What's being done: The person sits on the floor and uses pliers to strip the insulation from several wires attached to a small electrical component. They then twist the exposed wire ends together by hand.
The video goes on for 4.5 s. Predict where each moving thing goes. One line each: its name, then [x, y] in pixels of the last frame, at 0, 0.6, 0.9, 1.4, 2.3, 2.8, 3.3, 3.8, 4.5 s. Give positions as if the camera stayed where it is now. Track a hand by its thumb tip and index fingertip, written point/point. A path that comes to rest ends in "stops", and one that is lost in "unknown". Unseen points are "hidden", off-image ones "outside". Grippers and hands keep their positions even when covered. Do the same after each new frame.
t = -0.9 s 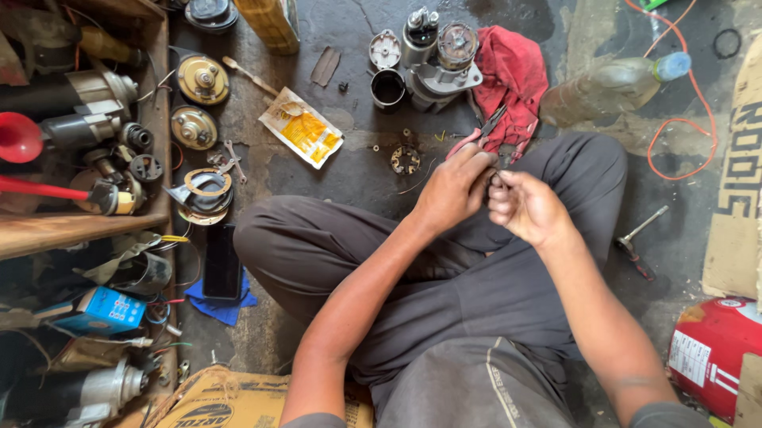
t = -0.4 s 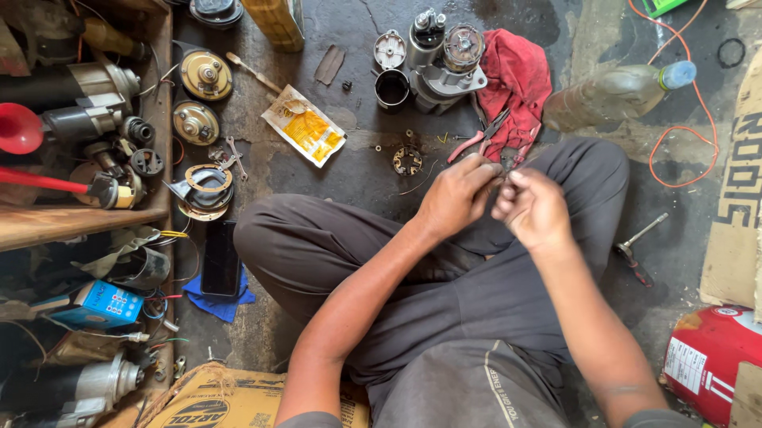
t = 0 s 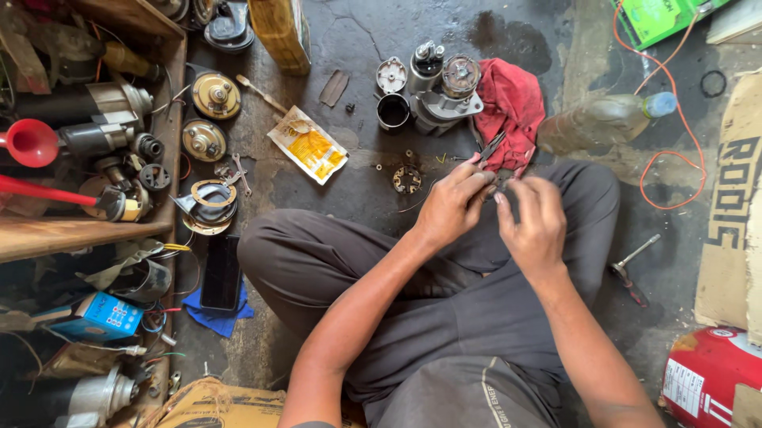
small electrical component with wires: [494, 188] [496, 187] [501, 190] [499, 191] [506, 194] [503, 203] [475, 189] [500, 217] [498, 211]
left hand: [490, 190]/[493, 175] [490, 190]/[494, 176] [489, 196]/[499, 179] [487, 197]/[499, 179] [482, 194]/[495, 180] [494, 204]/[503, 198] [480, 190]/[469, 193] [496, 221]/[489, 209] [493, 215]/[489, 205]
right hand: [509, 201]/[521, 190] [512, 194]/[515, 193] [512, 194]/[507, 198] [508, 196]/[506, 197] [530, 197]/[526, 211] [511, 204]/[519, 209] [517, 203]/[528, 190] [498, 215]/[498, 206] [512, 205]/[503, 201]

